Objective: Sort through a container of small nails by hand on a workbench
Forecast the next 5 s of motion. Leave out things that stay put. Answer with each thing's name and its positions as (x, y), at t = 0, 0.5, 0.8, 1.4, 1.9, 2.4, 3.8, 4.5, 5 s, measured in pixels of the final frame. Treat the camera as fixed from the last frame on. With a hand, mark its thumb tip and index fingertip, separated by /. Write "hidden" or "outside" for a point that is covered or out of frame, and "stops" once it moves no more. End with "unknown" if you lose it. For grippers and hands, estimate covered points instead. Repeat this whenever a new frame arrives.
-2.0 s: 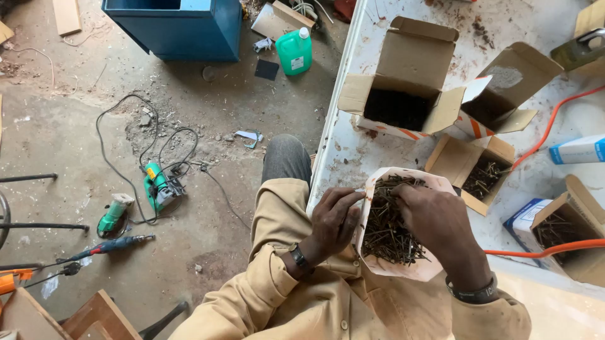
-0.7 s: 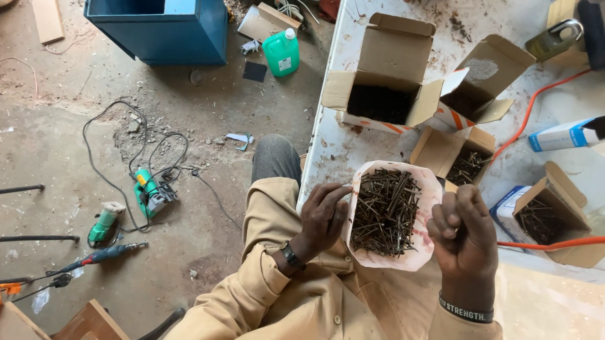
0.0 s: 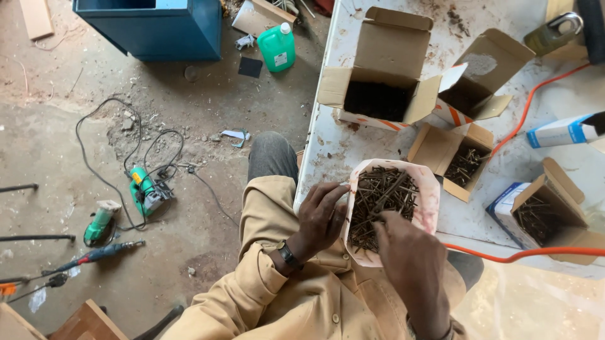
small bunch of brass-coloured screws: hidden hidden hidden (436, 240) (443, 273) hidden hidden hidden hidden
left hand: (343, 204)/(348, 187) (343, 206)/(347, 188) (343, 206)/(348, 188) (343, 202)/(346, 187) (361, 173)/(365, 154) (383, 180)/(397, 150) (387, 192)/(399, 160) (375, 196)/(376, 161) (367, 196)/(372, 158)
right hand: (375, 227)/(380, 218) (406, 213)/(397, 200) (396, 212)/(393, 207) (418, 224)/(417, 218) (444, 270)/(442, 285) (477, 296)/(471, 310) (403, 265)/(401, 284) (423, 267)/(414, 279) (384, 229)/(384, 224)

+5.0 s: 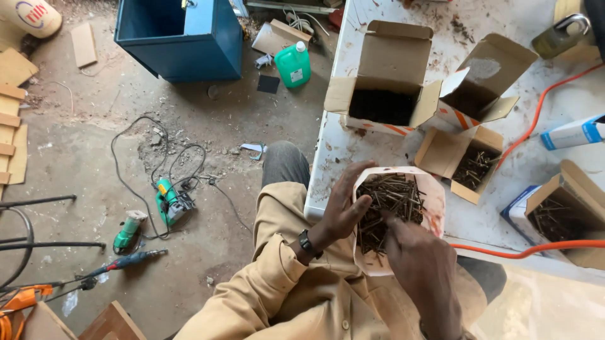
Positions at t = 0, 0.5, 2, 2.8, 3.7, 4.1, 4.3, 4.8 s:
right hand: (388, 231)/(388, 226) (387, 181)/(389, 184) (475, 288)/(472, 284) (454, 278)/(448, 278) (459, 236)/(456, 240) (385, 218)/(399, 189) (376, 233)/(371, 209) (416, 200)/(410, 197)

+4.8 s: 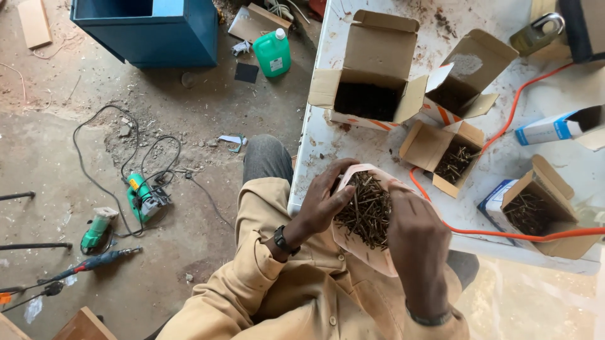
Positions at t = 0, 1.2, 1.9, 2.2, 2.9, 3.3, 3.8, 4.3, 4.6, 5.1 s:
right hand: (399, 196)/(392, 193) (365, 192)/(370, 189) (369, 212)/(376, 204) (388, 229)/(387, 221) (374, 195)/(374, 195) (365, 198)/(371, 195) (381, 208)/(381, 212) (417, 234)/(423, 233) (374, 227)/(373, 215) (391, 209)/(403, 190)

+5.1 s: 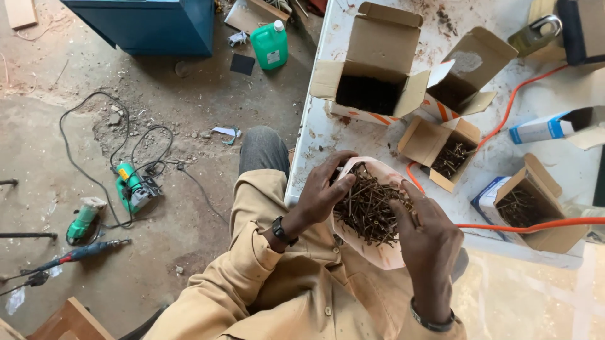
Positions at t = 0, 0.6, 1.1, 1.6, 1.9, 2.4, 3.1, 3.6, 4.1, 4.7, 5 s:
left hand: (351, 177)/(358, 156) (350, 177)/(354, 154) (367, 202)/(367, 168) (349, 178)/(354, 153) (344, 180)/(345, 155) (340, 180)/(341, 156) (338, 179)/(341, 155) (335, 179)/(338, 154) (340, 180)/(342, 158) stops
right hand: (393, 201)/(405, 183) (406, 246)/(414, 240) (432, 207)/(425, 194) (375, 204)/(390, 223) (356, 212)/(376, 207) (342, 211)/(367, 192) (365, 207)/(362, 198) (361, 192)/(369, 191) (365, 222)/(370, 227) (351, 212)/(343, 197) (352, 214)/(356, 199)

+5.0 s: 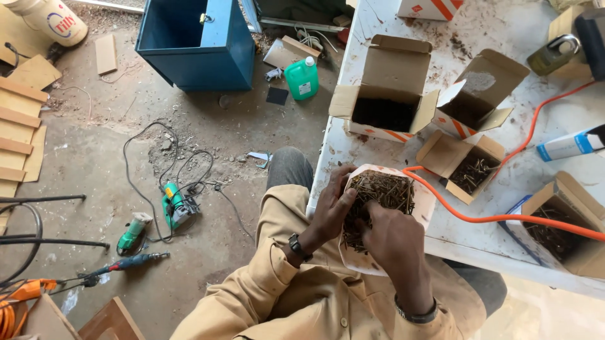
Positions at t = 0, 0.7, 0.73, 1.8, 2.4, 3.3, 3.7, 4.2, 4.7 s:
left hand: (352, 189)/(357, 167) (353, 189)/(358, 171) (353, 189)/(358, 171) (349, 188)/(356, 172) (346, 189)/(350, 169) stops
right hand: (367, 225)/(372, 212) (372, 223)/(374, 224) (374, 224)/(377, 224) (451, 216)/(445, 214) (404, 209)/(420, 193) (396, 202)/(410, 182) (384, 202)/(393, 204) (377, 220)/(381, 222) (369, 232)/(373, 230)

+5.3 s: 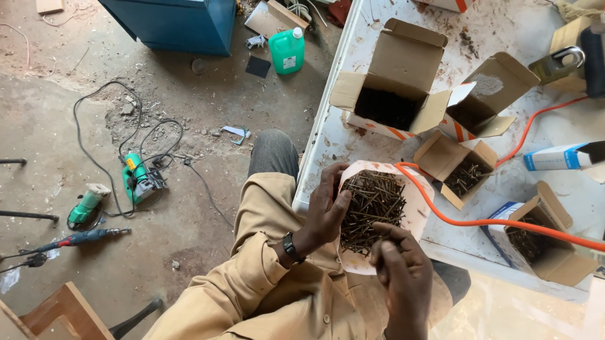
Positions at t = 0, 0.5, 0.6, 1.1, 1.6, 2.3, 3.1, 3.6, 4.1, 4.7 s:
small bunch of brass-coloured screws: hidden hidden hidden (390, 205) (383, 232) (380, 214) hidden hidden hidden hidden
right hand: (385, 244)/(375, 227) (379, 193)/(389, 185) (379, 193)/(387, 184) (380, 186)/(385, 183) (389, 224)/(388, 225) (386, 222)/(372, 189) (374, 213)/(364, 208) (389, 220)/(382, 211) (396, 215)/(388, 207) (413, 217)/(401, 212)

